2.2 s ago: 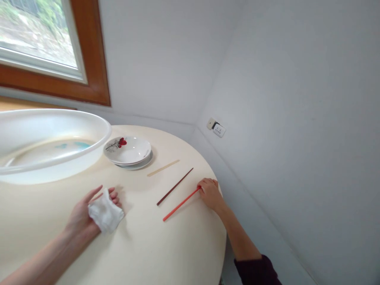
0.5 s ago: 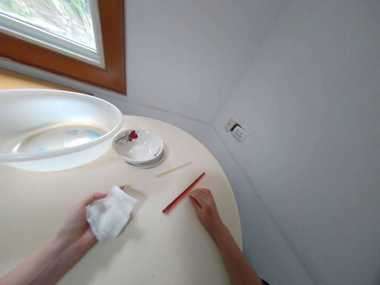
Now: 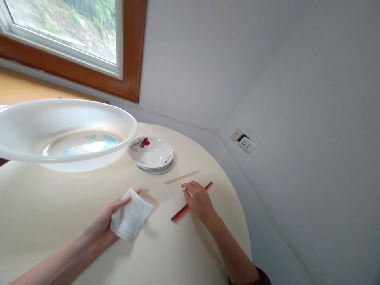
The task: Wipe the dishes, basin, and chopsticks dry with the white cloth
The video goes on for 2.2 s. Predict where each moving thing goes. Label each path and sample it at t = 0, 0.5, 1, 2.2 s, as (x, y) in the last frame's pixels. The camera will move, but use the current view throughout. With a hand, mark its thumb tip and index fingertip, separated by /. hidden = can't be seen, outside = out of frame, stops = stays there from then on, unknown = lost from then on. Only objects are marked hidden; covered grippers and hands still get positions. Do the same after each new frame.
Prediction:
white cloth: (131, 215) (132, 214) (127, 218) (121, 211)
light wooden chopstick: (182, 178) (175, 188) (174, 195) (170, 195)
left hand: (134, 200)/(139, 191) (133, 196)/(139, 189) (133, 197)/(136, 195) (124, 190)/(125, 192)
right hand: (185, 190)/(180, 188) (173, 193)/(167, 193) (156, 202)/(153, 205) (152, 203)/(149, 207)

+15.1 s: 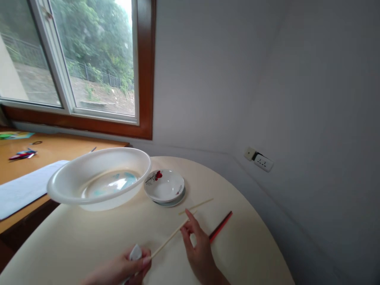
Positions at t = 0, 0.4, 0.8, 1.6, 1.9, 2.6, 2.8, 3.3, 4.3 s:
white cloth: (135, 255) (133, 262) (134, 265) (131, 269) (129, 261) stops
light wooden chopstick: (169, 239) (171, 238) (176, 234) (198, 215) (194, 225) (195, 231) (196, 230) (198, 233) (205, 238)
left hand: (150, 256)/(143, 268) (152, 255)/(146, 266) (154, 258)/(146, 270) (151, 248)/(146, 257) (147, 236)/(141, 245) (146, 233)/(137, 240) (145, 232)/(136, 241) stops
right hand: (184, 229)/(183, 212) (166, 251)/(162, 243) (176, 239)/(170, 235) (202, 214)/(196, 215) (199, 220)/(195, 225) (193, 231)/(190, 231) (193, 232)/(191, 234) (199, 231)/(195, 237) (202, 237)/(199, 242)

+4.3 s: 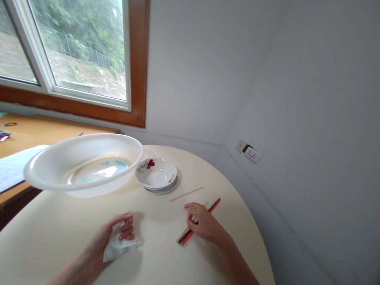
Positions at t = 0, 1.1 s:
right hand: (191, 221)/(188, 225) (185, 202)/(182, 192)

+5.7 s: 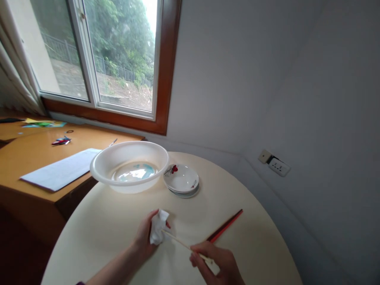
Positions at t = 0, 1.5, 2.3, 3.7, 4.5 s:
white cloth: (159, 226) (155, 237) (153, 229) stops
light wooden chopstick: (187, 246) (169, 248) (179, 238) (215, 229) (216, 225)
left hand: (162, 211)/(164, 217) (160, 209)/(151, 221) (162, 207)/(163, 220) (159, 208)/(160, 216) (158, 209)/(161, 216)

